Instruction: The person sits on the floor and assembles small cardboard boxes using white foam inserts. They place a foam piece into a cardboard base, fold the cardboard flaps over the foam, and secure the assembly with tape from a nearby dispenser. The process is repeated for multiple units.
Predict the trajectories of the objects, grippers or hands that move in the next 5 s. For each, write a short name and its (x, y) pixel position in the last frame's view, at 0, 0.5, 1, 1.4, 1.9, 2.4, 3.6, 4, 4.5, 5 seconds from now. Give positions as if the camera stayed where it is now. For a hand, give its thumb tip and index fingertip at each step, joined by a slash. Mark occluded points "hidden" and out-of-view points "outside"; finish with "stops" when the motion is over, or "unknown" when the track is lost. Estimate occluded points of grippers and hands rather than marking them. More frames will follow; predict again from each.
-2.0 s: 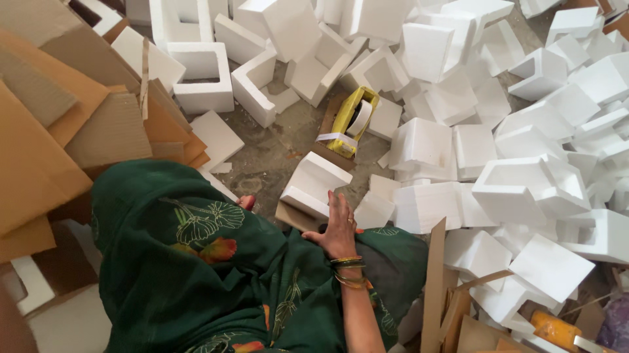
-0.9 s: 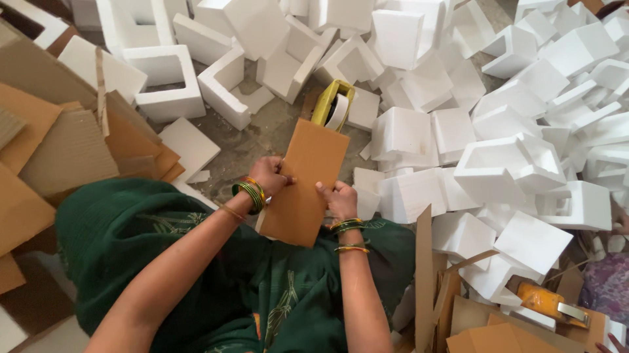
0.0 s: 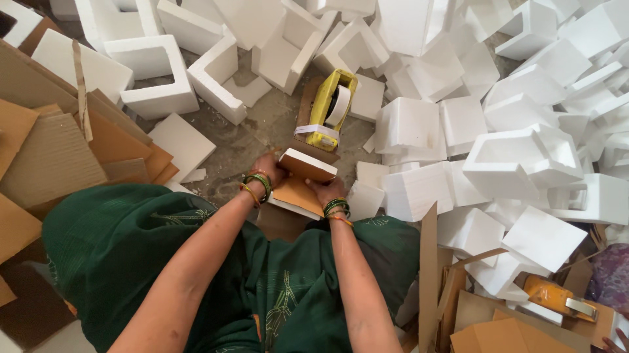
white U-shaped foam insert: (307, 172) (306, 177) (303, 185) (302, 186) (304, 187) (306, 186) (300, 185) (303, 186) (301, 182) (301, 189)
left hand: (288, 173)/(285, 162) (291, 176)/(281, 169) (289, 174)/(280, 158) (286, 174)/(280, 162) (295, 183)/(275, 143) (303, 177)/(300, 135) (296, 152)/(297, 146) (300, 150)/(303, 150) (304, 154)/(302, 152) (306, 171)/(316, 161)
right hand: (307, 181)/(317, 178) (308, 183)/(318, 179) (299, 189)/(320, 182) (291, 199)/(305, 189) (306, 189)/(336, 165) (317, 179)/(338, 166) (310, 176)/(323, 162) (311, 174)/(327, 158) (312, 173)/(323, 159) (315, 177)/(328, 158)

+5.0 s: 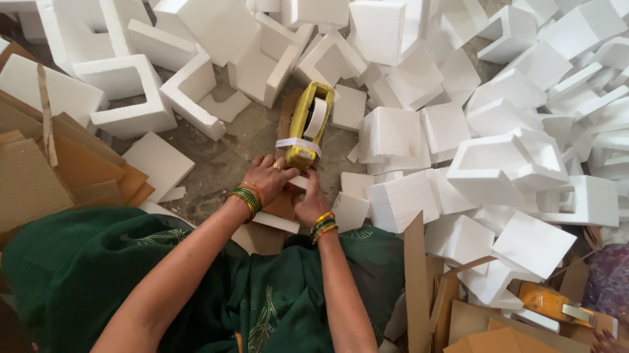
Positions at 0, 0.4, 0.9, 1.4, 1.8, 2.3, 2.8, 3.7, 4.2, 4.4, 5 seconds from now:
white U-shaped foam insert: (281, 202) (283, 208) (284, 210) (286, 211) (290, 207) (296, 204) (292, 212) (295, 207) (292, 206) stops
short orange cardboard sheet: (280, 205) (282, 210) (282, 212) (285, 213) (288, 210) (293, 206) (290, 212) (288, 207) (292, 208) (289, 213) (286, 213)
long brown cardboard strip: (261, 236) (266, 240) (265, 240) (268, 244) (271, 240) (273, 238) (270, 243) (271, 240) (273, 239) (272, 244) (281, 179)
left hand: (286, 184)/(296, 173) (284, 192)/(294, 180) (287, 195)/(294, 180) (288, 195)/(287, 175) (292, 199)/(289, 175) (287, 188)/(290, 166) (280, 194)/(285, 178) (285, 193)/(288, 177) (284, 195)/(282, 173) (282, 201)/(285, 183) (278, 207)/(272, 191)
right hand: (296, 189)/(308, 169) (310, 149)/(310, 150) (295, 207)/(295, 205) (316, 194)/(319, 187) (307, 179)/(299, 180) (303, 195)/(305, 188) (320, 149)/(320, 153) (288, 209)/(295, 208) (296, 174)/(303, 174) (295, 178)/(303, 176) (300, 214)/(315, 192)

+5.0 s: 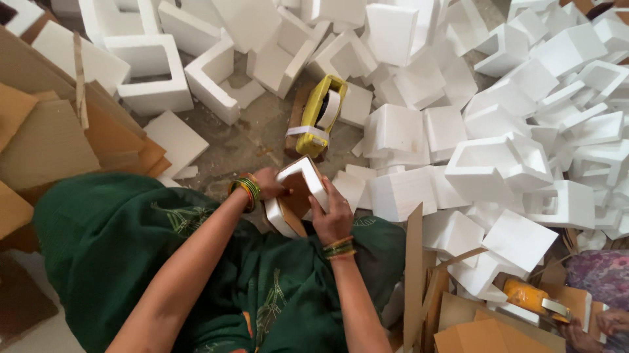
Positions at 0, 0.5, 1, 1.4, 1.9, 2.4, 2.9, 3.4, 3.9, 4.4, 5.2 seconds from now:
white U-shaped foam insert: (298, 194) (311, 200) (295, 208) (296, 204) (294, 193) (288, 187) (296, 187) (293, 194) (290, 192) (291, 198) (292, 198)
short orange cardboard sheet: (295, 198) (308, 215) (304, 221) (291, 207) (290, 195) (287, 190) (294, 190) (293, 194) (290, 192) (292, 200) (290, 202)
long brown cardboard strip: (290, 169) (262, 191) (283, 173) (296, 191) (298, 175) (294, 167) (298, 174) (290, 193) (288, 192) (271, 194) (288, 198)
left hand: (286, 194)/(280, 180) (297, 196)/(304, 161) (304, 203)/(311, 175) (281, 187)/(288, 151) (281, 182)/(288, 164) (285, 180)/(284, 162) (303, 178)/(299, 141) (295, 178)/(303, 170) (293, 183)/(301, 165) (305, 187)/(294, 163) (294, 192)/(295, 167)
right hand: (310, 197)/(325, 177) (327, 194)/(337, 179) (323, 184)/(322, 168) (304, 198)/(307, 183) (303, 189)/(309, 178) (294, 180)/(301, 164) (301, 179)/(304, 169) (327, 146)/(324, 146) (297, 200)/(297, 201) (322, 187)/(324, 183) (299, 189)/(310, 171)

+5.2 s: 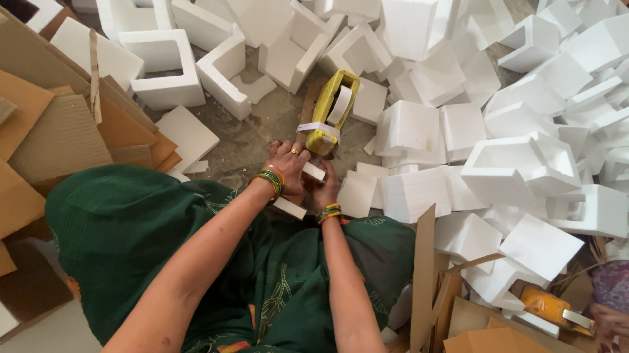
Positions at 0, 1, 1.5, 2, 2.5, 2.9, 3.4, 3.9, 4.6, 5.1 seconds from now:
long brown cardboard strip: (295, 190) (282, 189) (308, 187) (301, 190) (301, 190) (304, 191) (305, 196) (302, 200) (296, 172) (290, 164)
left hand: (300, 185)/(303, 159) (303, 178)/(300, 159) (298, 167)/(307, 150) (299, 170)/(305, 153) (298, 170)/(303, 154) (299, 178)/(303, 157) (295, 177)/(298, 157) (306, 188)/(309, 161) (280, 199)/(277, 175) (280, 194)/(262, 173)
right hand: (307, 182)/(319, 163) (312, 181)/(315, 176) (325, 184)/(333, 169) (335, 128)/(335, 132) (300, 190)/(299, 194) (298, 193)/(301, 191) (313, 152)/(314, 158) (306, 168)/(317, 155) (334, 139)/(336, 134) (289, 218)/(290, 216)

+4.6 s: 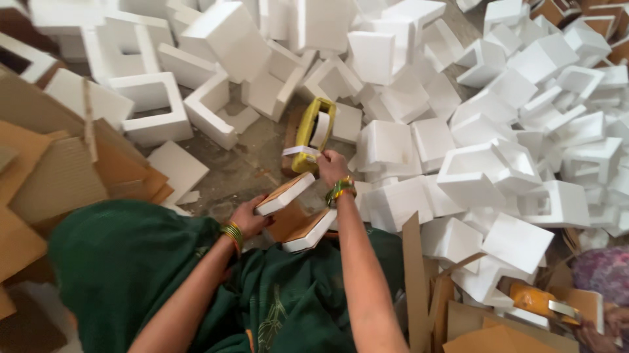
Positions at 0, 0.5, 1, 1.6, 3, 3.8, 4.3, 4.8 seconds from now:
white U-shaped foam insert: (298, 212) (296, 203) (297, 198) (308, 192) (302, 264) (287, 327) hidden hidden
short orange cardboard sheet: (292, 218) (298, 208) (293, 204) (304, 198) hidden hidden hidden hidden
long brown cardboard strip: (285, 192) (278, 185) (289, 206) (302, 198) (300, 276) (283, 328) hidden hidden
long brown cardboard strip: (414, 280) (414, 280) (414, 280) (414, 280) (414, 280) (414, 280) (414, 280) (428, 271)
left hand: (272, 219)/(267, 197) (271, 214)/(253, 196) (277, 212)/(275, 212) (286, 210)/(286, 207) (270, 264)/(292, 273) (256, 287)/(282, 293) (133, 135)/(87, 96) (171, 146)/(158, 109)
right hand: (318, 158)/(319, 154) (282, 234)/(282, 233) (277, 243)/(276, 243) (326, 197)/(315, 194) (340, 259)/(329, 220) (309, 250)/(298, 244) (330, 209)/(326, 207) (406, 226)/(412, 217)

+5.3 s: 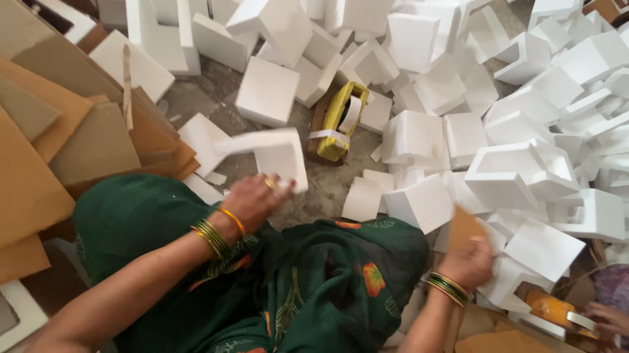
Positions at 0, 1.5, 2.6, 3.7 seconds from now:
white U-shaped foam insert: (267, 159) (319, 184) (282, 175) (286, 177)
long brown cardboard strip: (462, 250) (260, 173) hidden hidden
small flat white foam piece: (362, 199) (362, 199) (320, 191) (360, 189)
left hand: (272, 192)/(286, 174) (234, 164)/(237, 144) (268, 171)/(252, 156) (269, 174)/(258, 158)
right hand: (475, 247)/(477, 241) (333, 196)/(350, 183) (307, 214)/(332, 184) (312, 181)/(315, 192)

